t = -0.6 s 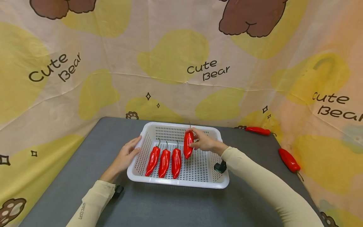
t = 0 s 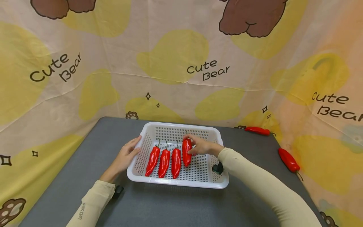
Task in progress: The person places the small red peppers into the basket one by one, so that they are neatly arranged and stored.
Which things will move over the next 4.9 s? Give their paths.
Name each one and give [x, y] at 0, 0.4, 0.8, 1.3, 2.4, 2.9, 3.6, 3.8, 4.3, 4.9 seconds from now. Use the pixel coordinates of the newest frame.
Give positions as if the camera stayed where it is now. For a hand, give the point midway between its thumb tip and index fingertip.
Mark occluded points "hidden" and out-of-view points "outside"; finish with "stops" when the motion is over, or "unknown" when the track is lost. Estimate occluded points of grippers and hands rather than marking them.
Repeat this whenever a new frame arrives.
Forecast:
small red pepper: [187, 152] [187, 157] [187, 160] [186, 163] stops
right hand: [183, 147] [183, 151] [182, 154] [182, 157] [184, 151] [188, 142] [201, 132] [207, 131] [221, 128] [234, 126]

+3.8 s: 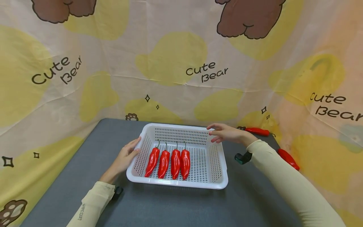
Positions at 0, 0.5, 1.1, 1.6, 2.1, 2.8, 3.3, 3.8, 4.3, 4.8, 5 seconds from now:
small red pepper: [289, 160] [289, 160] [289, 160] [289, 160] [289, 160] [289, 160] [287, 162] [284, 164] [281, 165] [277, 165] [275, 166]
right hand: [206, 132] [219, 129] [233, 127] [247, 129] [260, 133] [278, 145] [280, 151] [278, 159] [275, 159] [274, 160] [275, 164]

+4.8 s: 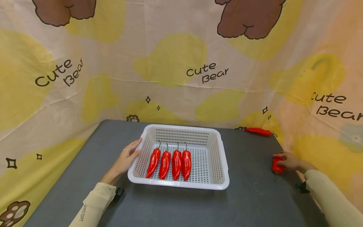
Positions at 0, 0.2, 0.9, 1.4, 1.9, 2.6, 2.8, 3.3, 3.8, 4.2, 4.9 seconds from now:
small red pepper: [278, 165] [276, 166] [273, 157] [272, 151] [274, 150] [272, 150] [270, 149] [264, 148] [257, 145] [249, 144] [236, 143]
right hand: [275, 160] [276, 163] [271, 160] [270, 152] [275, 145] [271, 143] [270, 143] [264, 142] [255, 140] [248, 138] [235, 137]

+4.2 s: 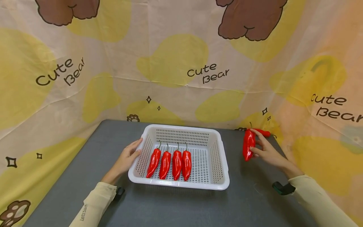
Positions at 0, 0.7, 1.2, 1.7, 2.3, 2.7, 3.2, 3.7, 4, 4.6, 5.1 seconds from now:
small red pepper: [249, 144] [236, 144] [225, 146] [213, 148] [204, 154] [200, 159] [198, 163] [196, 164] stops
right hand: [248, 139] [235, 137] [223, 139] [211, 142] [200, 148] [195, 153] [194, 158] [193, 160] [192, 161] [195, 154] [207, 141]

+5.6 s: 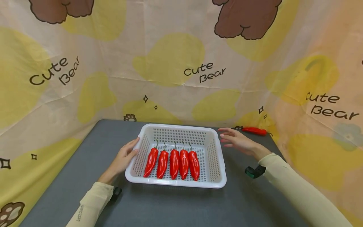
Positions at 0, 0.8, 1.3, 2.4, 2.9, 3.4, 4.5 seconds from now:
right hand: [218, 134] [234, 131] [239, 131] [248, 130] [248, 131] [247, 132] [250, 134]

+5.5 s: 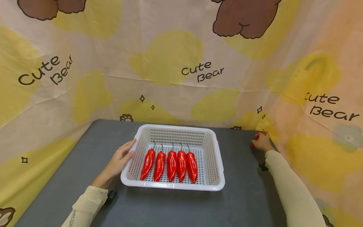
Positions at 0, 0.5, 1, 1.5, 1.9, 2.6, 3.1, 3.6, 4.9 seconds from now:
small red pepper: [256, 139] [256, 141] [254, 138] [250, 139] [247, 141] [239, 141] [231, 143] [221, 146] [204, 151]
right hand: [253, 140] [254, 139] [252, 137] [249, 138] [246, 139] [238, 140] [229, 141] [219, 144] [202, 150]

